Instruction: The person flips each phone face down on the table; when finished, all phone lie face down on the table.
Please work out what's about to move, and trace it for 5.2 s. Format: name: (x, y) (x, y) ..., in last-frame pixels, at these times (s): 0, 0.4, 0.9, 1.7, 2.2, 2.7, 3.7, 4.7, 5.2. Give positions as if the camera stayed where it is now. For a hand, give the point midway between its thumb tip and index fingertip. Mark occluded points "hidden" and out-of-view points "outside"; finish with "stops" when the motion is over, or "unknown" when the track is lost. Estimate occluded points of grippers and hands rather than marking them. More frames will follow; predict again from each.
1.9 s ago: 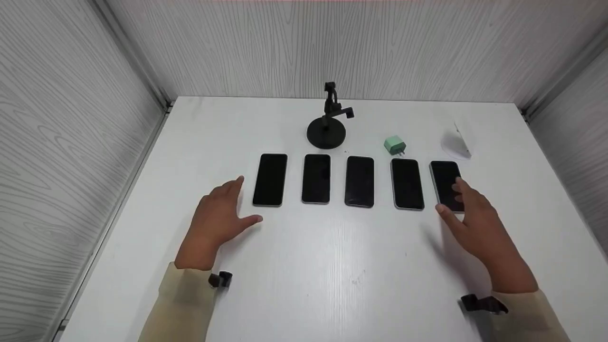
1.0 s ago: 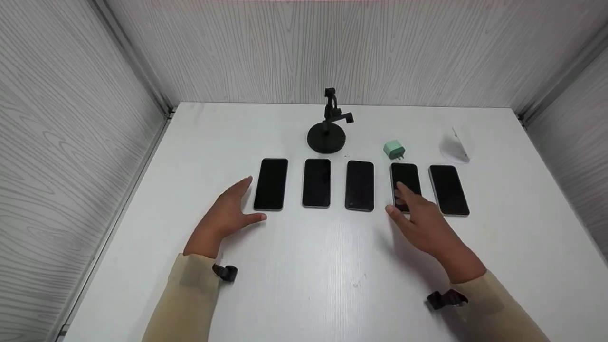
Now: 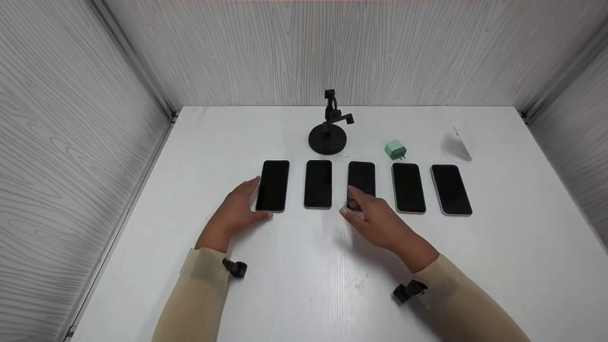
right hand: (340, 193) (320, 196) (299, 195) (284, 198) (278, 194) (277, 191) (275, 185) (268, 191) (270, 191)

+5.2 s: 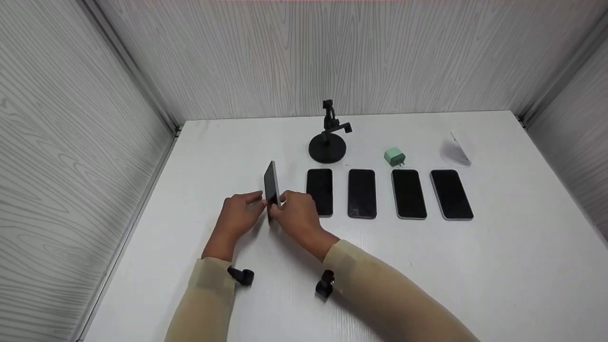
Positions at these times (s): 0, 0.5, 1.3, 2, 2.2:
white phone with three camera lenses: (272, 189) (271, 193) (270, 198) (254, 203) (253, 202)
left hand: (261, 191) (264, 163) (265, 169) (240, 173) (239, 172)
right hand: (272, 201) (271, 206) (269, 205) (266, 214) (268, 214)

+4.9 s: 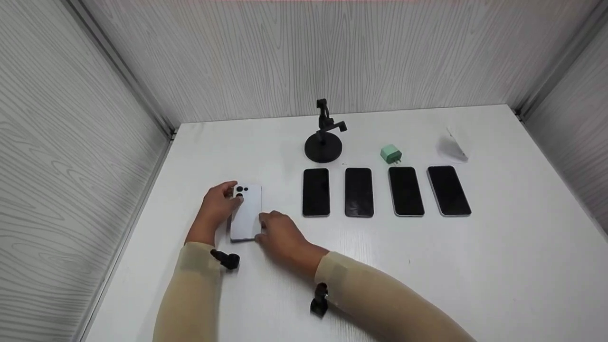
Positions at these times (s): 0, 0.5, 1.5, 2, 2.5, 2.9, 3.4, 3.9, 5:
right hand: (256, 229) (252, 228) (251, 229) (252, 226) (285, 208) (314, 195) (319, 202) stops

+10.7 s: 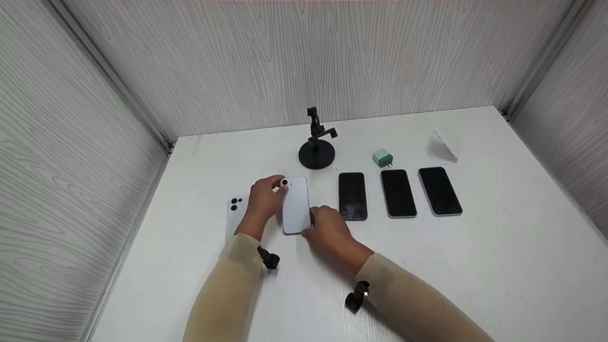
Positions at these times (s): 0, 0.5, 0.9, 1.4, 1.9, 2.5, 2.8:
left hand: (281, 177) (281, 188) stops
right hand: (303, 224) (300, 229) (301, 230) (301, 231) (308, 227) (353, 201) (355, 205)

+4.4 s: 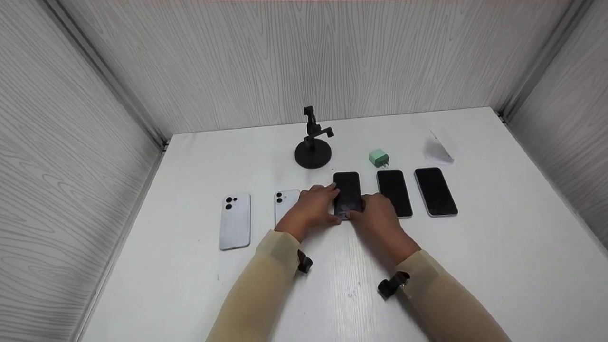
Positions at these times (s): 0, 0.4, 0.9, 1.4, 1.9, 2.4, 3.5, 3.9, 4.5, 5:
pink phone: (348, 196) (348, 195) (346, 194) (339, 188) (340, 188) (341, 196) (340, 203) (335, 205) (335, 204) (341, 205)
left hand: (335, 199) (335, 199) (334, 199) (334, 204) (336, 201) (325, 165) (332, 177) (326, 178) stops
right hand: (349, 204) (348, 205) (351, 195) (342, 196) (343, 198) (345, 208) (342, 214) (337, 215) (334, 217) (347, 216)

